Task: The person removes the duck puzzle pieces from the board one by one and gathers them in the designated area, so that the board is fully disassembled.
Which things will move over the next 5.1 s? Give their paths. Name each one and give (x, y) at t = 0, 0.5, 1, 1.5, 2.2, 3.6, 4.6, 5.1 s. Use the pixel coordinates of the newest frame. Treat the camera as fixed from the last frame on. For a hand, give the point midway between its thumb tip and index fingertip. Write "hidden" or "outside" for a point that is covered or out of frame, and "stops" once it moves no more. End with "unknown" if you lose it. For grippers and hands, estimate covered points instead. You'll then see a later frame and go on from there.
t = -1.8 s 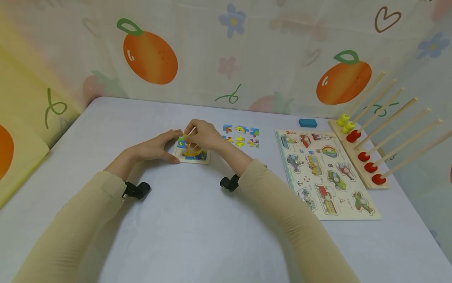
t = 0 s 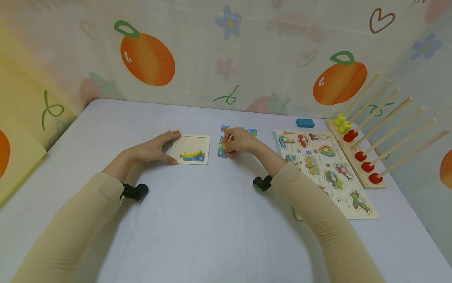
thin wooden prying stick: (229, 141) (229, 141) (229, 141) (229, 142) (215, 139) (193, 147) stops
right hand: (220, 147) (220, 149) (220, 150) (219, 149) (206, 143) (187, 154) stops

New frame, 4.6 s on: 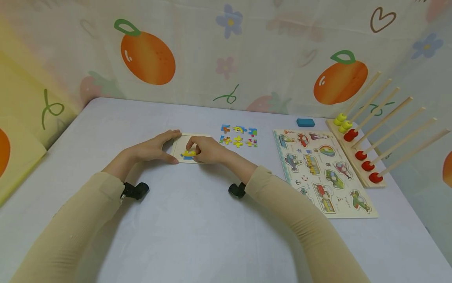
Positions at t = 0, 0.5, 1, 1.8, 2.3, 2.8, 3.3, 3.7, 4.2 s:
yellow and blue edge puzzle piece: (189, 155) (189, 155) (188, 155) (188, 154) (186, 151) (202, 140) (228, 143) (237, 152) (238, 153)
thin wooden prying stick: (194, 147) (193, 148) (193, 147) (193, 146) (192, 147) (210, 134) (235, 136) (242, 144) (244, 145)
right hand: (187, 154) (186, 154) (187, 154) (188, 154) (186, 151) (202, 139) (227, 143) (234, 149) (236, 152)

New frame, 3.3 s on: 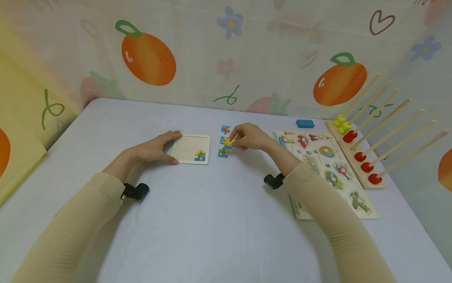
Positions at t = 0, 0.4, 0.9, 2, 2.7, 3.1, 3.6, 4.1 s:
yellow and blue edge puzzle piece: (228, 144) (237, 152) stops
thin wooden prying stick: (235, 137) (243, 145) (244, 146) (244, 144) (227, 144) (212, 146) (206, 148) (204, 147)
right hand: (227, 143) (235, 150) (236, 153) (236, 151) (219, 148) (205, 150) (199, 154) (198, 155)

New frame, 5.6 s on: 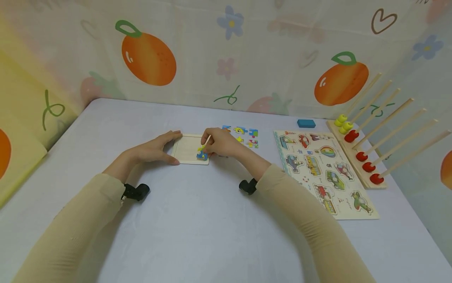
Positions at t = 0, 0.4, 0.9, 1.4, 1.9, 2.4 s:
blue, yellow and green corner puzzle piece: (202, 155) (213, 144) (239, 139) (253, 152) (255, 155) (254, 155)
thin wooden prying stick: (207, 141) (219, 131) (245, 128) (257, 138) (258, 143) (258, 143)
right hand: (199, 148) (211, 139) (236, 135) (249, 146) (251, 151) (251, 152)

